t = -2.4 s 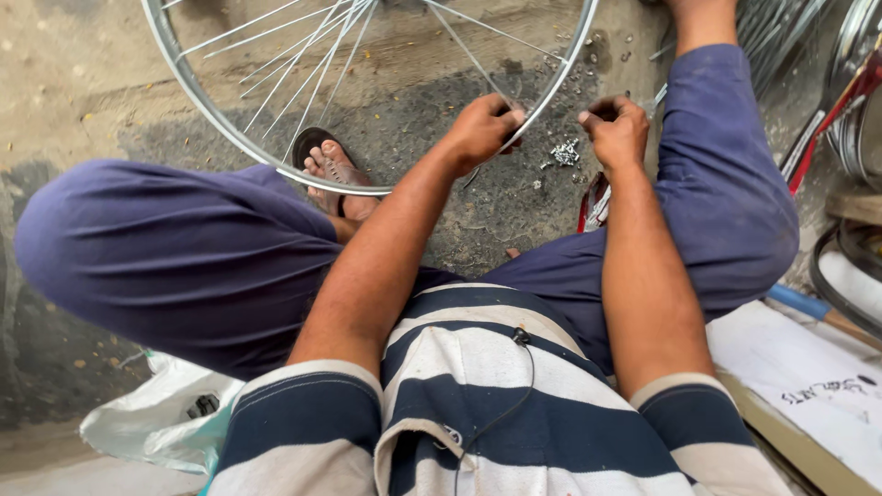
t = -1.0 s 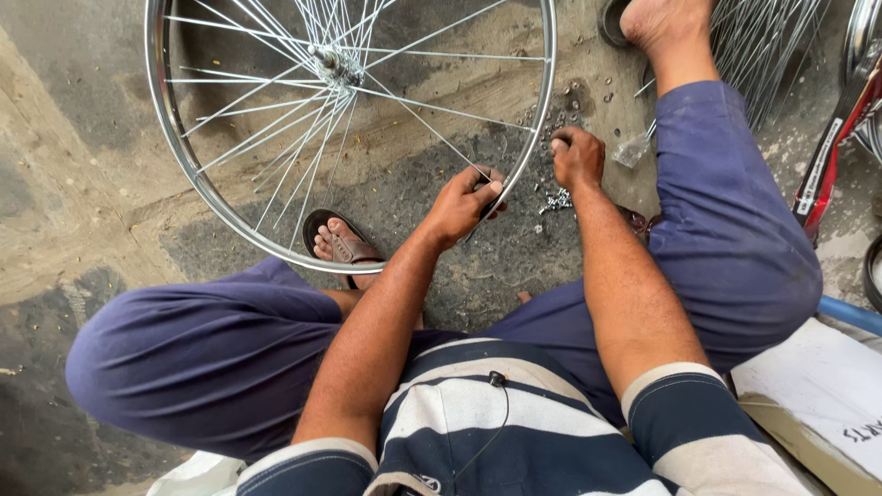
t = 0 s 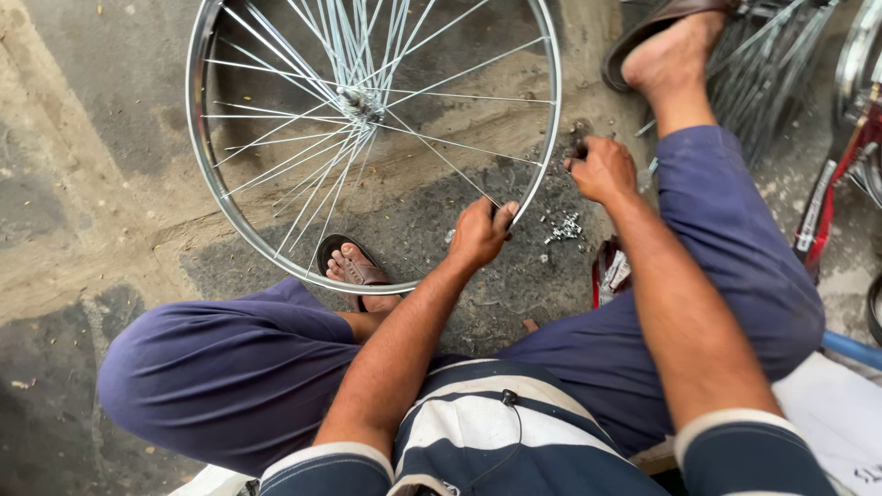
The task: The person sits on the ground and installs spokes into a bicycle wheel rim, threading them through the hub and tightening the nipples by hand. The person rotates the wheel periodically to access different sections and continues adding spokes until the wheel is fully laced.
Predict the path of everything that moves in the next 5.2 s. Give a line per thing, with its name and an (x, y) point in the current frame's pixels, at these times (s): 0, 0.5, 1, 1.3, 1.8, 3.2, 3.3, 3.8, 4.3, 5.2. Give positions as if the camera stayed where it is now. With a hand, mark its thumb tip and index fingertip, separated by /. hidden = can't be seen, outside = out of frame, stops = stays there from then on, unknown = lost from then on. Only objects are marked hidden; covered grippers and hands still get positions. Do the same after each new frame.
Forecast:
silver spoked bicycle wheel: (364, 105) (371, 116) (390, 134) (392, 130) (370, 139) (372, 117) (378, 116) (391, 115) (382, 125) (382, 125)
left hand: (516, 207)/(502, 217) (524, 209)/(525, 207) (519, 227)/(520, 214) (524, 224)/(526, 217) (500, 209)/(496, 201) (355, 143)/(360, 145) (345, 137)/(347, 133) (376, 118)/(353, 118) (325, 158)/(331, 157) (429, 213)/(434, 220)
right hand: (568, 162)/(578, 159) (532, 222)/(538, 219) (541, 240)/(542, 233) (547, 237)/(543, 229) (534, 248)/(530, 237) (507, 235)/(504, 232) (511, 236)/(508, 234) (514, 234)/(511, 233) (519, 236)/(516, 234) (519, 233)/(519, 226)

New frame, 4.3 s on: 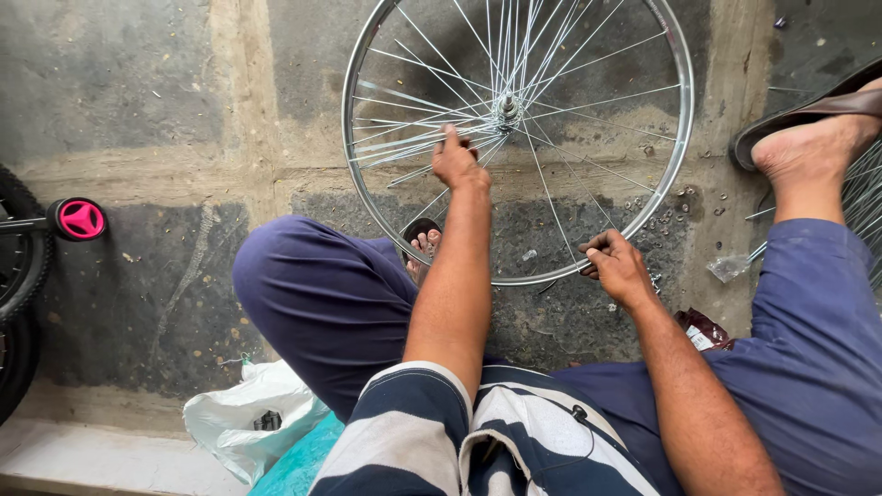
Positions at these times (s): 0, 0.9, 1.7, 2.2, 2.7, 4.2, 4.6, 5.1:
silver spoked bicycle wheel: (507, 113) (511, 109) (509, 113) (502, 125) (500, 137) (505, 100) (505, 95) (499, 102)
left hand: (447, 127)/(452, 129) (519, 201)/(519, 211) (575, 234)/(568, 246) (584, 226)/(578, 237) (588, 229)/(580, 239) (594, 234)/(575, 242) (595, 228)/(588, 225) (586, 233)/(566, 242)
right hand: (593, 250)/(590, 248) (595, 247)/(595, 242) (616, 252)/(620, 242) (595, 259)/(600, 251) (592, 254)/(613, 253) (636, 259)/(644, 256) (656, 224)/(662, 231) (654, 211)/(657, 210)

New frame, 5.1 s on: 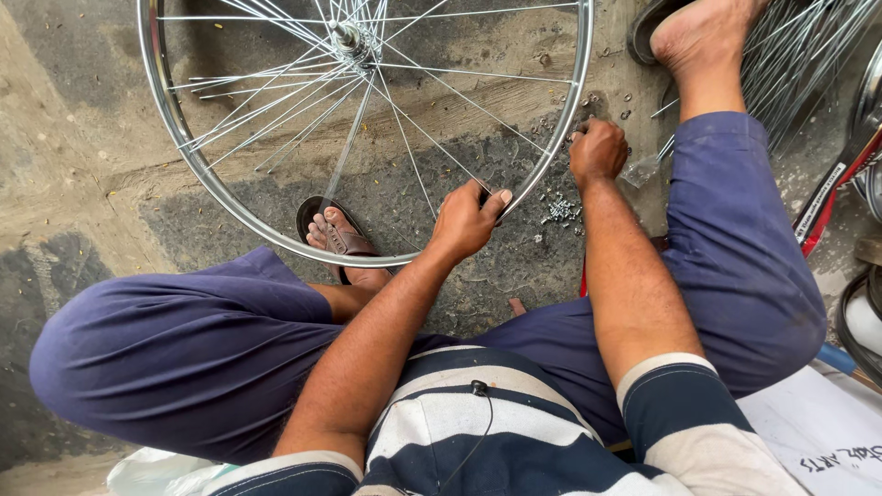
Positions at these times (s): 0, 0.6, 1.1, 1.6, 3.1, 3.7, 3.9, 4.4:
silver spoked bicycle wheel: (358, 48) (364, 43) (386, 72) (399, 98) (376, 67) (383, 88) stops
left hand: (506, 195)/(486, 208) (522, 172)/(496, 195) (521, 208)/(523, 201) (522, 222)/(518, 209) (494, 189)/(486, 185) (507, 185)/(500, 186) stops
right hand: (578, 135)/(581, 132) (574, 156)/(574, 154) (527, 222)/(526, 217) (537, 235)/(535, 221) (513, 228)/(514, 219) (512, 211)/(527, 210) (516, 212)/(529, 216) (515, 212)/(534, 216)

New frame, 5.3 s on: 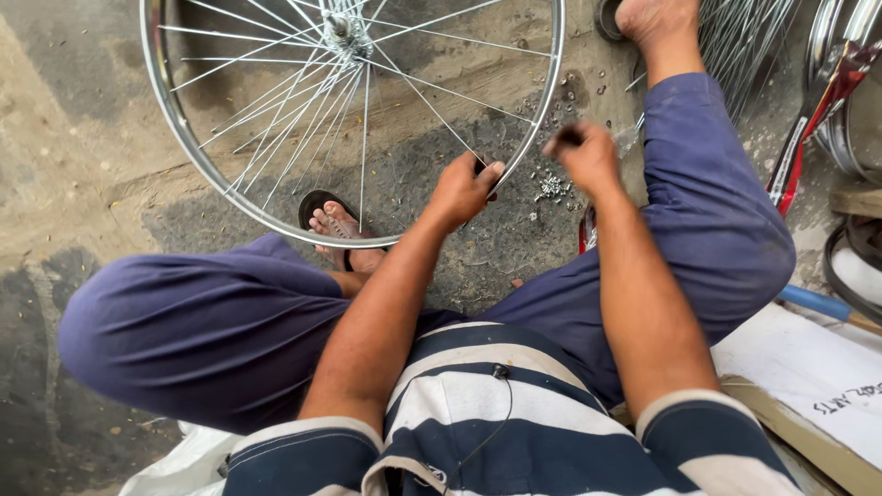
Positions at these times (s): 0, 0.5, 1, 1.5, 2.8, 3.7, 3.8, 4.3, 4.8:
silver spoked bicycle wheel: (349, 37) (337, 32) (337, 32) (340, 36) (342, 59) (356, 38) (359, 40) (349, 47) (351, 51)
left hand: (501, 167)/(492, 175) (494, 159)/(481, 171) (500, 159)/(482, 170) (503, 164)/(493, 174) (305, 138)/(307, 130) (297, 77)/(304, 78) (295, 69)/(304, 61) (305, 102)/(306, 108) (440, 156)/(450, 178)
right hand: (555, 151)/(554, 146) (554, 101)/(558, 98) (547, 141)/(543, 134) (525, 171)/(532, 169) (475, 221)/(470, 215) (483, 195)/(482, 188) stops

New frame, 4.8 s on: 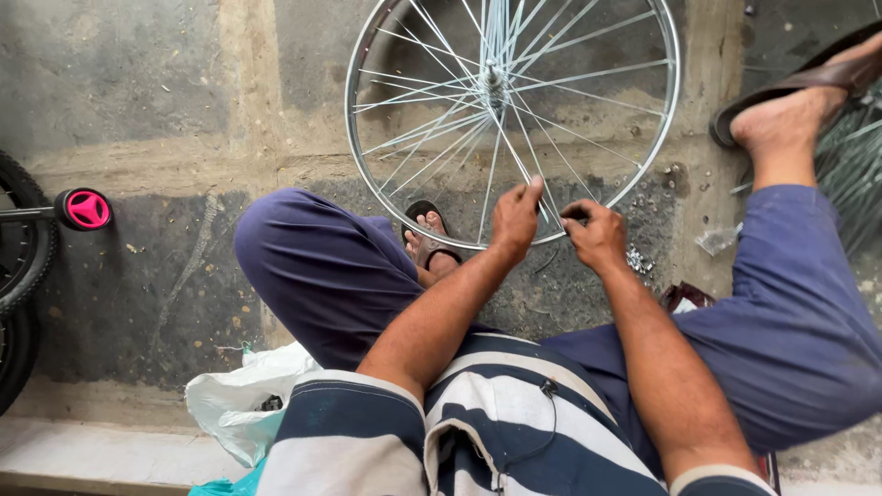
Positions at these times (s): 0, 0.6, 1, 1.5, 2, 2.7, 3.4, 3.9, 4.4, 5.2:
silver spoked bicycle wheel: (498, 85) (495, 96) (490, 107) (490, 102) (492, 85) (485, 81) (491, 81) (490, 79) (499, 77) (504, 74)
left hand: (537, 181)/(539, 203) (559, 211)/(552, 220) (573, 205)/(567, 220) (572, 203)/(568, 217) (580, 208)/(574, 215) (570, 207)/(554, 214) (577, 200)/(569, 204) (576, 203)/(565, 210) (583, 198)/(563, 216) (587, 199)/(587, 198)
right hand: (563, 219)/(564, 213) (586, 218)/(590, 210) (579, 223)/(593, 220) (581, 221)/(591, 217) (578, 227)/(581, 214) (638, 192)/(642, 184) (630, 227)/(633, 223) (629, 244)/(629, 243) (645, 198)/(640, 199) (603, 200)/(610, 202)

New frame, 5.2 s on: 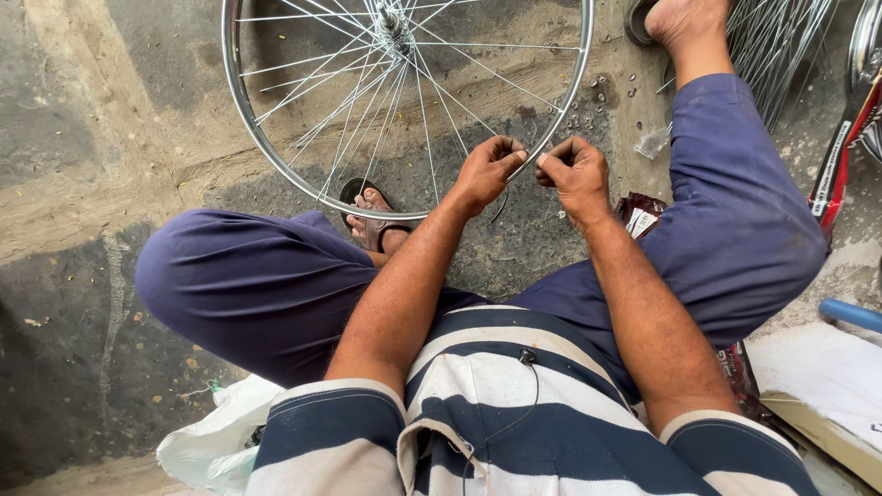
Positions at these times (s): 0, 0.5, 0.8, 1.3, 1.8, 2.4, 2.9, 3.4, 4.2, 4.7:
silver spoked bicycle wheel: (395, 33) (393, 38) (391, 44) (395, 59) (389, 76) (391, 77) (382, 61) (386, 38) stops
left hand: (524, 156)/(523, 153) (524, 157)/(525, 156) (517, 159)/(518, 154) (478, 182)/(471, 178) (499, 165)/(492, 161) (499, 165)/(493, 162) (506, 167)/(491, 158) (511, 163)/(496, 145) (515, 159)/(494, 145) (517, 159)/(496, 143)
right hand: (541, 155)/(548, 155) (532, 164)/(533, 161) (539, 157)/(539, 147) (538, 151)/(540, 145) (512, 185)/(524, 182) (515, 186)/(525, 183) (509, 182)/(512, 174) (535, 185)/(542, 175) (564, 87)/(565, 95) (587, 107)/(587, 102)

